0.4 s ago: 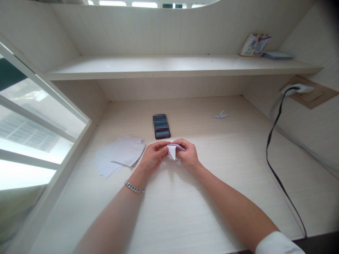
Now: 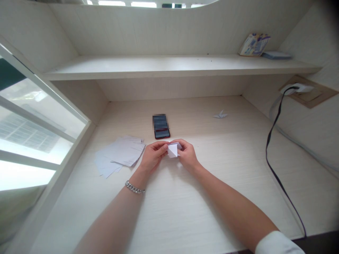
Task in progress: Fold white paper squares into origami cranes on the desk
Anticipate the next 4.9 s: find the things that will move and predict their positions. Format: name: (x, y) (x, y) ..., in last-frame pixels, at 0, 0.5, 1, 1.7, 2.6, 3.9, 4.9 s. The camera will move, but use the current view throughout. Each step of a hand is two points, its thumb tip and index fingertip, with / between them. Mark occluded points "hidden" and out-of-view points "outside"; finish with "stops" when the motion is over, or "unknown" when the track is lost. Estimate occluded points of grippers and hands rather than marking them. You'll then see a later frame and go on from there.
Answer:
partly folded white paper: (173, 150) (173, 153) (173, 153) (169, 146) (170, 147) (172, 144) (170, 146)
left hand: (168, 146)/(169, 143) (168, 148)/(169, 146) (169, 149)/(168, 144) (163, 143)/(160, 139) (166, 146)/(164, 141) (173, 151)/(172, 144) (169, 147)/(168, 142)
right hand: (173, 149)/(170, 145) (174, 151)/(172, 148) (172, 151)/(171, 148) (176, 145)/(173, 140) (173, 144)/(173, 142) (175, 143)/(177, 136) (174, 146)/(174, 143)

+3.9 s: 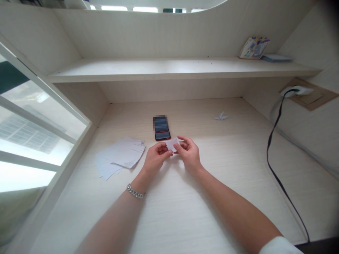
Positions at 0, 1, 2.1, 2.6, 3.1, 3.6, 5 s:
partly folded white paper: (172, 145) (170, 147) (170, 153) (169, 152) (169, 151) (170, 149) (171, 145)
left hand: (173, 153)/(173, 146) (169, 148)/(168, 144) (169, 149)/(170, 147) (167, 147)/(166, 145) (168, 147)/(167, 145) (166, 146)/(166, 143) (165, 146)/(160, 140)
right hand: (176, 145)/(178, 138) (175, 147)/(174, 144) (172, 150)/(174, 149) (172, 150)/(173, 145) (172, 149)/(174, 144) (168, 153)/(169, 147) (169, 152)/(172, 144)

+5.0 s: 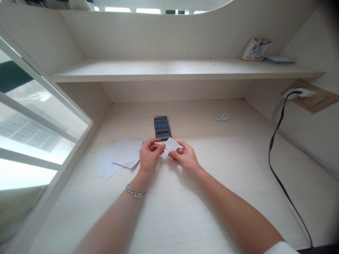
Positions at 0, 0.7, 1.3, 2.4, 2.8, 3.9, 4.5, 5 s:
partly folded white paper: (172, 146) (169, 145) (168, 148) (168, 148) (165, 147) (168, 152) (168, 146) (170, 153)
left hand: (166, 146)/(161, 141) (169, 148)/(165, 142) (170, 150)/(167, 143) (170, 150)/(169, 144) (168, 148)/(166, 143) (166, 146)/(166, 148) stops
right hand: (170, 152)/(173, 145) (170, 152)/(172, 146) (171, 150)/(174, 153) (172, 149)/(173, 153) (169, 153)/(171, 157) (172, 149)/(173, 154) (173, 148)/(173, 153) (174, 150)/(173, 150)

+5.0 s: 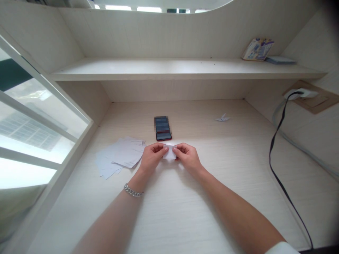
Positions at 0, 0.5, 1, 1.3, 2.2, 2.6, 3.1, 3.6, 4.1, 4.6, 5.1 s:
right hand: (174, 149)/(173, 150) (172, 153)/(172, 153) (174, 155)/(170, 154) (174, 156)/(168, 155) (172, 155)/(169, 151) stops

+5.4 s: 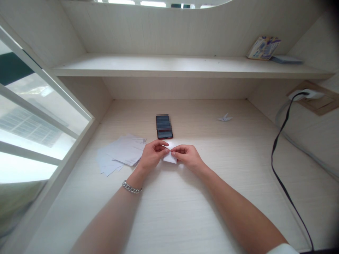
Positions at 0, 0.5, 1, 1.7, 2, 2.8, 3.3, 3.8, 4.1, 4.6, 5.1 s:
left hand: (170, 151)/(168, 146) (170, 151)/(168, 146) (170, 151)/(169, 146) (170, 151)/(168, 147) (170, 151)/(169, 147) (170, 149)/(168, 145) (171, 149)/(165, 142) (171, 150)/(165, 143) (169, 147)/(162, 141) (167, 145)/(160, 140) (166, 144)/(164, 140)

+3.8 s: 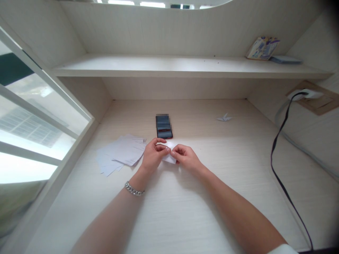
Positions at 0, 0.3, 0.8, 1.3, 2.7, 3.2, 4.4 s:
partly folded white paper: (169, 157) (168, 156) (167, 153) (168, 153) (169, 155) (168, 151) (172, 147)
left hand: (171, 150)/(165, 143) (169, 147)/(162, 141) (167, 145)/(160, 140) (166, 143)/(164, 140) (169, 147)/(159, 141) (166, 144)/(158, 140) (173, 150)/(171, 151)
right hand: (171, 152)/(173, 156) (171, 152)/(173, 156) (172, 151)/(172, 154) (171, 153)/(173, 156) (176, 157)/(176, 159) (174, 149)/(174, 151) (178, 144)/(177, 145)

